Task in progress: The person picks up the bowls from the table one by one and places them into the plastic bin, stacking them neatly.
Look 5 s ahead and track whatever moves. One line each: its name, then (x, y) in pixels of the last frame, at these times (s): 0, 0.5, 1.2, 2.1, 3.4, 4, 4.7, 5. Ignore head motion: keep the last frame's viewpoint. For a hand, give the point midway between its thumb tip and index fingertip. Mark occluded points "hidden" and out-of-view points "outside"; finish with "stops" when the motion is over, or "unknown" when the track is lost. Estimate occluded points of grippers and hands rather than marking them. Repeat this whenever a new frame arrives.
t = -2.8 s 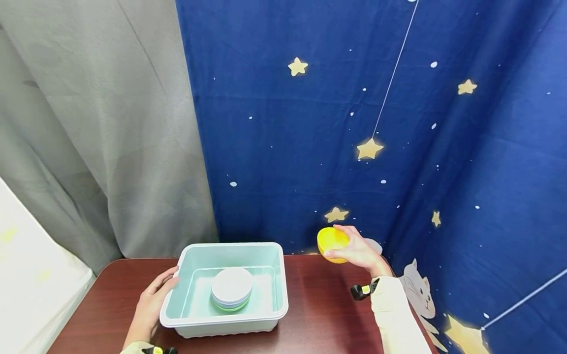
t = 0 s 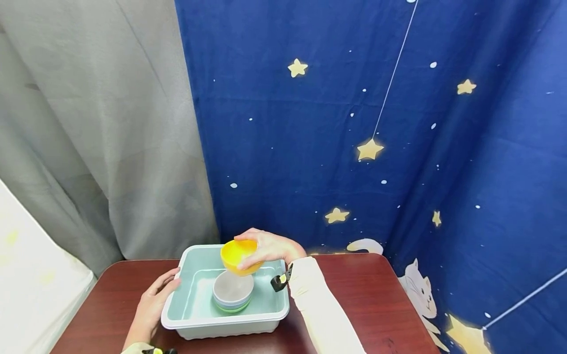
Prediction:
yellow plastic bowl: (241, 257) (231, 264) (224, 271) (222, 278) (227, 278) (231, 281) stops
right hand: (231, 255) (220, 264) (213, 272) (210, 278) (214, 279) (217, 281) stops

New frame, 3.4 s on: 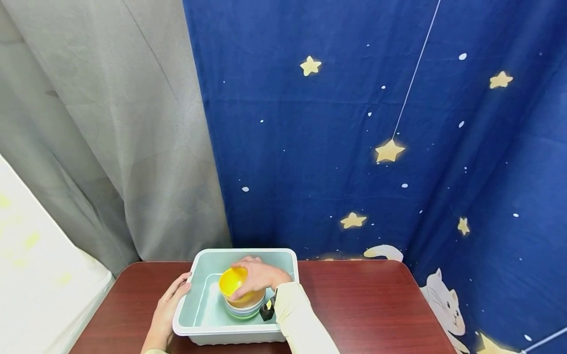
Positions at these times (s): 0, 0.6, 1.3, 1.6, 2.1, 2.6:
right hand: (225, 285) (228, 286) (231, 287) (231, 289) (231, 285) (237, 267)

